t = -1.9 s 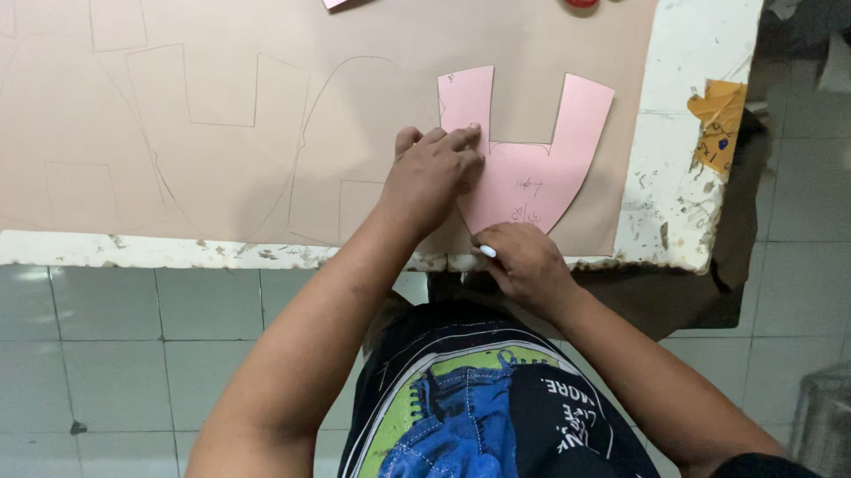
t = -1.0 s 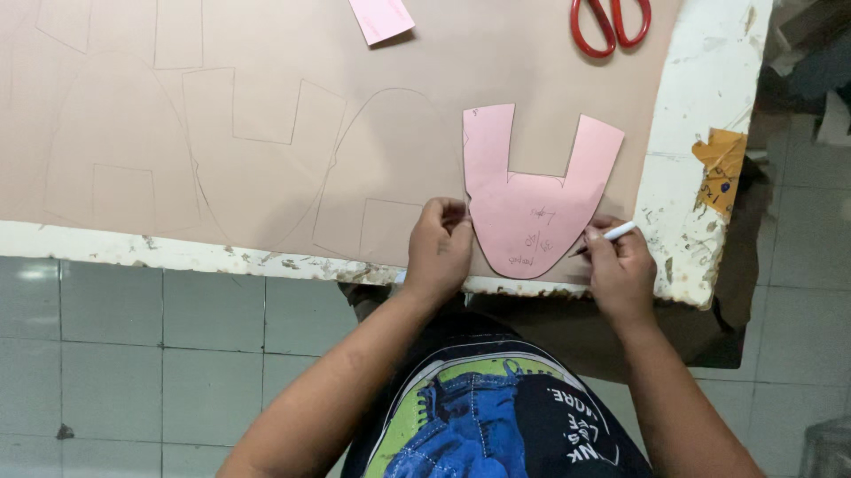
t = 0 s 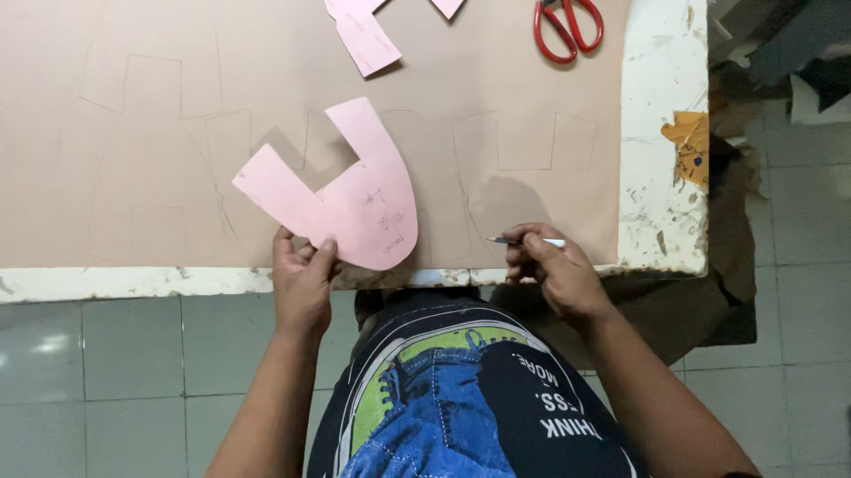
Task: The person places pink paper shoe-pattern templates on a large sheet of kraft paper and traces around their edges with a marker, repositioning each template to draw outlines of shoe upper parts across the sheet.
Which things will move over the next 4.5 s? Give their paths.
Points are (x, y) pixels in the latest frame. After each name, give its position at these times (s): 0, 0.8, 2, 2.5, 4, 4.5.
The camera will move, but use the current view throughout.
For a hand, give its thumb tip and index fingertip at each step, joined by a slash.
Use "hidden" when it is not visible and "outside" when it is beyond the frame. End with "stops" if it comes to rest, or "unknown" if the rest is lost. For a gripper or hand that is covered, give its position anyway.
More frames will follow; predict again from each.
pink U-shaped paper template with handwriting: (356, 206) (246, 199) (327, 181) (331, 178) (108, 313) (36, 282)
white marker pen: (532, 242) (299, 297) (520, 266) (516, 266) (373, 112) (257, 230)
left hand: (329, 241)/(306, 218) (264, 319)/(277, 316) (275, 152)/(204, 122) (281, 151)/(205, 112) (8, 368)/(25, 351) outside
right hand: (533, 234)/(510, 239) (268, 288)/(257, 250) (502, 258)/(506, 250) (500, 257)/(504, 251) (353, 108)/(360, 106) (243, 240)/(243, 235)

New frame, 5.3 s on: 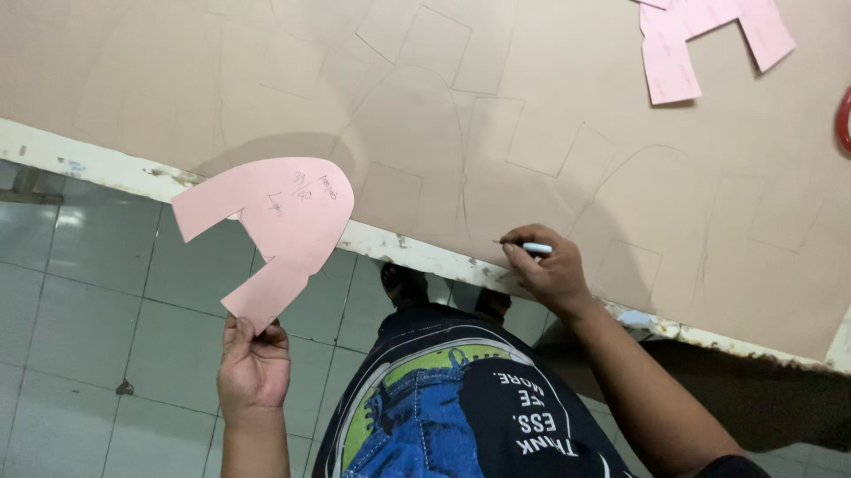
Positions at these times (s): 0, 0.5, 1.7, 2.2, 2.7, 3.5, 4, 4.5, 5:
pink U-shaped paper template with handwriting: (286, 219) (190, 244) (71, 188) outside outside outside outside outside (117, 50)
white marker pen: (531, 247) (419, 70) (228, 149) (145, 6) outside outside outside outside (146, 109)
left hand: (239, 316)/(241, 299) (143, 346)/(148, 330) (25, 280)/(31, 269) outside outside outside outside outside outside
right hand: (508, 248)/(504, 242) (395, 65)/(399, 63) (212, 161)/(212, 154) (126, 10)/(129, 6) outside outside outside outside (131, 93)/(148, 87)

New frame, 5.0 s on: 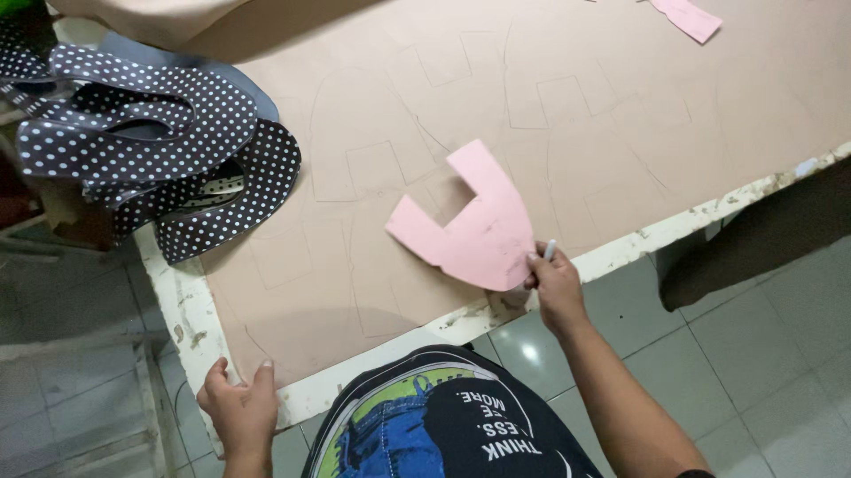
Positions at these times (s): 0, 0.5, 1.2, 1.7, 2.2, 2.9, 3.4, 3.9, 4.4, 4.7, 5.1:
pink U-shaped paper template with handwriting: (476, 236) (522, 206) (515, 247) (728, 181) (810, 208) (823, 170) (835, 95) (684, 109) (691, 106) (735, 76) (763, 77)
white marker pen: (548, 254) (576, 217) (588, 250) (790, 208) outside outside outside (815, 25) outside (818, 60) outside
left hand: (268, 354)/(215, 354) (263, 334)/(235, 337) (456, 270)/(451, 223) (483, 269)/(432, 262) (712, 203)/(690, 171) (699, 196)/(684, 170) (766, 124)/(780, 94) (711, 154)/(703, 152) (703, 146)/(698, 148) (724, 130)/(717, 133) (761, 109)/(741, 114)
right hand: (529, 251)/(523, 242) (569, 224)/(565, 207) (589, 263)/(569, 254) (777, 215)/(760, 208) outside/(845, 235) outside/(850, 206) outside (809, 30)/(802, 4) outside (815, 58)/(783, 67) (846, 86)/(822, 92)

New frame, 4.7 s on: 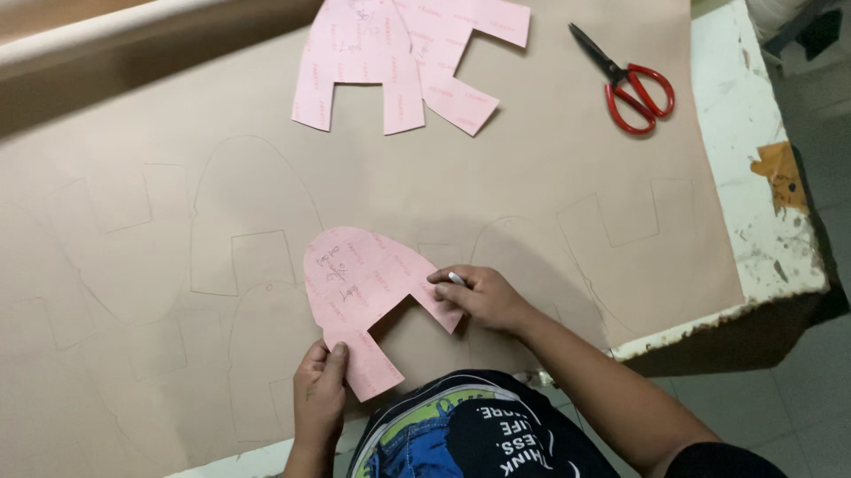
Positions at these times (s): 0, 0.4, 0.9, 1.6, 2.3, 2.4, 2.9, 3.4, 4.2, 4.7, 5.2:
pink U-shaped paper template with handwriting: (367, 285) (408, 285) (397, 232) (331, 200) (367, 190) stops
white marker pen: (457, 280) (516, 299) (501, 245) (426, 115) (435, 210) (433, 226) (383, 73) (438, 11) (423, 110) stops
pink paper template with red print: (359, 56) (359, 56) (359, 56) (359, 56) (359, 56) (359, 56) (343, 24) outside (356, 57) stops
pink paper template with red print: (449, 35) (449, 35) (449, 35) (449, 35) (449, 35) (449, 35) (433, 16) outside (438, 57) stops
left hand: (338, 346)/(350, 338) (369, 335)/(377, 322) (355, 291)/(350, 266) (300, 276)/(297, 254) (320, 258)/(298, 228) (355, 262)/(323, 220) (373, 260)/(349, 221) (372, 258)/(327, 215) (367, 258)/(330, 220) (350, 255)/(328, 218) (353, 255)/(329, 221)
right hand: (440, 284)/(430, 276) (493, 307)/(491, 297) (480, 248)/(477, 240) (420, 117)/(412, 102) (427, 206)/(404, 195) (430, 219)/(406, 208) (379, 79)/(364, 31) (432, 17)/outside (414, 116)/(417, 98) (407, 121)/(417, 99) (406, 123)/(414, 102)

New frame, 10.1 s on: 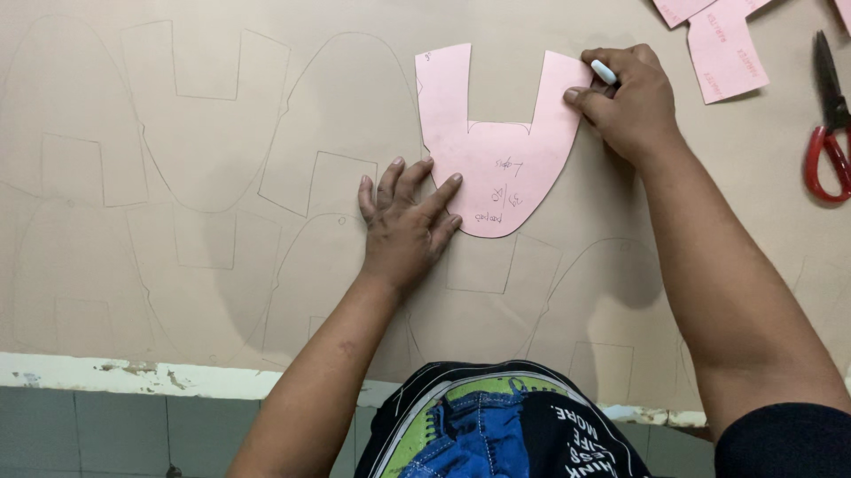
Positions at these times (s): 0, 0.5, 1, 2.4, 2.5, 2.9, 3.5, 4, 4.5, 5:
pink U-shaped paper template with handwriting: (499, 158) (500, 158) (496, 158) (493, 157) (493, 157) (492, 156) (491, 152) (502, 140) (498, 144) (490, 147)
white marker pen: (604, 72) (609, 66) (611, 65) (602, 70) (602, 71) (599, 72) (533, 80) (437, 207) (417, 122) (410, 31)
left hand: (459, 225)/(453, 182) (466, 225)/(441, 174) (449, 213)/(440, 175) (443, 208)/(436, 171) (442, 208)/(436, 170) (452, 219)/(433, 171) (474, 209)/(464, 192) (514, 241)/(517, 210) (487, 218)/(481, 167) (462, 181)/(442, 128)
right hand: (573, 98)/(590, 63) (575, 92)/(595, 71) (576, 91)/(595, 75) (571, 92)/(593, 87) (570, 92)/(593, 89) (568, 92)/(593, 90) (517, 94)/(517, 99) (438, 227)/(447, 221) (414, 138)/(425, 135) (400, 47)/(409, 41)

